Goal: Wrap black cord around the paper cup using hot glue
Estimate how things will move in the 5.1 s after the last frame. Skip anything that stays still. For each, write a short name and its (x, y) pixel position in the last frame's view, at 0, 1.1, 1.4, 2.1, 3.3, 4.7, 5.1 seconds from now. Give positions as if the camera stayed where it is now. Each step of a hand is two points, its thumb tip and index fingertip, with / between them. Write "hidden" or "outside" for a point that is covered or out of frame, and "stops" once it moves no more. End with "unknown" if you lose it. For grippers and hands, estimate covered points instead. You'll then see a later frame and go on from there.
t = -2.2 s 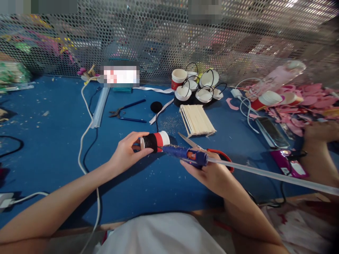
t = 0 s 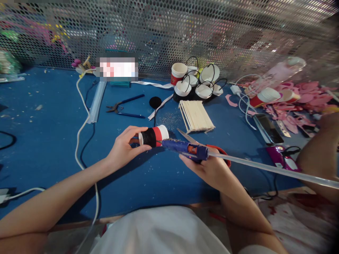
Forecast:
red and white paper cup with black wrapping: (154, 136) (159, 145) (157, 142) (154, 138) (158, 144) (161, 147) (161, 150)
blue hot glue gun: (190, 149) (190, 141) (191, 144) (189, 149) (189, 142) (206, 115) (206, 115)
black cord: (155, 118) (155, 118) (155, 118) (155, 118) (155, 118) (155, 118) (165, 125)
left hand: (150, 147)/(149, 130) (150, 153)/(159, 145) (152, 153)/(154, 135) (150, 144)/(147, 130) (152, 154)/(155, 136) (152, 156)/(155, 135) (154, 160)/(151, 138)
right hand: (183, 157)/(185, 156) (183, 150)/(182, 144) (184, 152)/(187, 153) (183, 157)/(186, 158) (183, 150)/(183, 148) (166, 128)/(169, 138) (162, 133)/(161, 136)

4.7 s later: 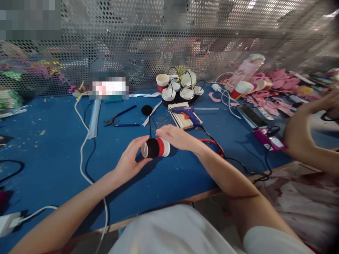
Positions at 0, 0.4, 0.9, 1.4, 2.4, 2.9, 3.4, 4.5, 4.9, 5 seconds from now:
red and white paper cup with black wrapping: (156, 147) (157, 151) (159, 155) (161, 156) (158, 151) (158, 151) (157, 151) (157, 150) (157, 148) (156, 147)
black cord: (150, 127) (156, 128) (162, 130) (160, 130) (157, 130) (155, 130) (155, 129) (149, 126) stops
left hand: (150, 157)/(149, 138) (153, 160)/(147, 141) (153, 159)/(151, 147) (154, 165)/(153, 147) (152, 158)/(153, 143) (152, 161)/(152, 144) (151, 159)/(154, 144) (151, 159)/(152, 143) stops
right hand: (158, 130)/(163, 139) (154, 134)/(154, 137) (160, 125)/(165, 130) (157, 128)/(163, 134) (154, 135)/(160, 139) (154, 135)/(159, 139) (152, 135)/(157, 138) (191, 119)/(190, 117) (187, 121)/(188, 117) (182, 126)/(185, 127)

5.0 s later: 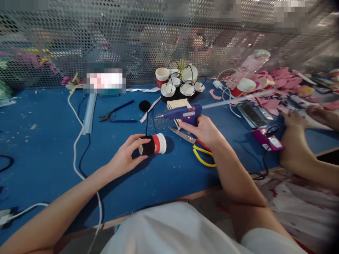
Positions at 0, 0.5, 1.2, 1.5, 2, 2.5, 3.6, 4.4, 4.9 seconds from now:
red and white paper cup with black wrapping: (153, 145) (150, 140) (149, 141) (149, 140) (148, 140) (146, 138) (151, 144) (148, 141) (152, 145)
blue hot glue gun: (186, 114) (176, 134) (175, 135) (176, 136) (176, 139) (175, 142) (175, 137) (177, 141) (177, 136)
left hand: (146, 155)/(150, 141) (142, 150)/(146, 139) (143, 149)/(147, 140) (143, 150)/(146, 138) (144, 149)/(144, 134) (144, 146)/(142, 132) (147, 154)/(148, 139) (144, 146)/(143, 134) (147, 155)/(150, 142)
right hand: (181, 124)/(183, 125) (171, 142)/(177, 146) (171, 142)/(173, 142) (172, 143)/(173, 143) (172, 146)/(173, 147) (172, 149)/(171, 149) (171, 144)/(173, 144) (172, 150)/(175, 148) (172, 145)/(175, 145)

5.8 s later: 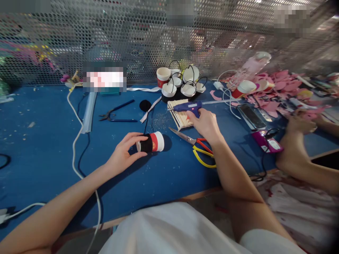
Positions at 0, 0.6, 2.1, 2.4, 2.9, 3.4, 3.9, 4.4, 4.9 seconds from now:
red and white paper cup with black wrapping: (151, 143) (152, 146) (155, 150) (154, 150) (159, 153) (156, 148) (152, 147) (153, 150) (154, 152)
black cord: (147, 122) (147, 122) (154, 127) (153, 128) (152, 127) (149, 127) (149, 127) (153, 129) (154, 127)
left hand: (146, 153)/(147, 139) (147, 155)/(150, 143) (148, 160)/(152, 143) (149, 159)/(151, 141) (151, 156)/(150, 139) (149, 156)/(147, 140) (149, 156)/(147, 140) (150, 160)/(149, 140) (151, 161)/(149, 143)
right hand: (188, 112)/(193, 116) (148, 127)/(157, 139) (150, 127)/(156, 132) (149, 130)/(155, 135) (149, 130)/(155, 135) (162, 141)/(159, 134) (154, 149)/(153, 137) (151, 131)/(152, 134) (151, 127)/(156, 132)

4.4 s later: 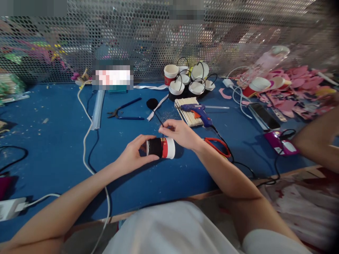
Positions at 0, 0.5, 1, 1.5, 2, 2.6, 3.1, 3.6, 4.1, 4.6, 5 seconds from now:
red and white paper cup with black wrapping: (161, 147) (162, 150) (162, 149) (164, 156) (165, 157) (161, 150) (159, 148) stops
blue hot glue gun: (197, 111) (197, 111) (197, 111) (197, 111) (197, 111) (195, 109) (193, 127) (189, 138) (191, 142) (191, 144) (191, 145)
black cord: (162, 127) (163, 125) (161, 126) (157, 129) (149, 126) stops
left hand: (158, 158)/(156, 138) (159, 159)/(157, 140) (159, 159)/(158, 139) (161, 164)/(159, 146) (159, 167)/(164, 148) (155, 159)/(158, 141) (155, 158)/(156, 142) (150, 153)/(156, 143) (152, 154)/(155, 140) (154, 156)/(151, 137) (155, 157)/(152, 138)
right hand: (160, 129)/(161, 132) (160, 125)/(164, 130) (158, 128)/(163, 132) (154, 133)/(161, 136) (160, 125)/(163, 131) (198, 118)/(200, 111) (186, 138)/(187, 134) (182, 149)/(186, 150) (182, 151)/(185, 150) (188, 155)/(182, 154) (187, 156)/(181, 154)

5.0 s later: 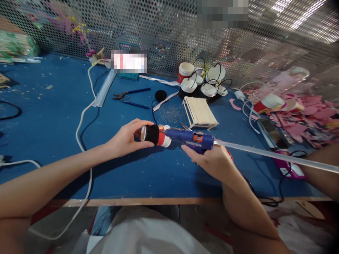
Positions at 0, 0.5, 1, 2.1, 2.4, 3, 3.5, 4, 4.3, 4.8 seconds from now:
left hand: (153, 145)/(154, 126) (153, 139)/(151, 126) (153, 142)/(151, 125) (149, 143)/(158, 137) (150, 143)/(159, 136) (150, 144)/(158, 132) (152, 144)/(154, 125) (153, 140)/(151, 124) (153, 139)/(151, 124) (152, 145)/(154, 125)
right hand: (188, 150)/(181, 148) (186, 152)/(182, 151) (184, 153)/(187, 150) (189, 144)/(186, 143) (188, 144)/(186, 144) (187, 144)/(186, 144) (189, 150)/(182, 149) (186, 149)/(185, 150) (189, 150)/(182, 149) (187, 145)/(189, 148)

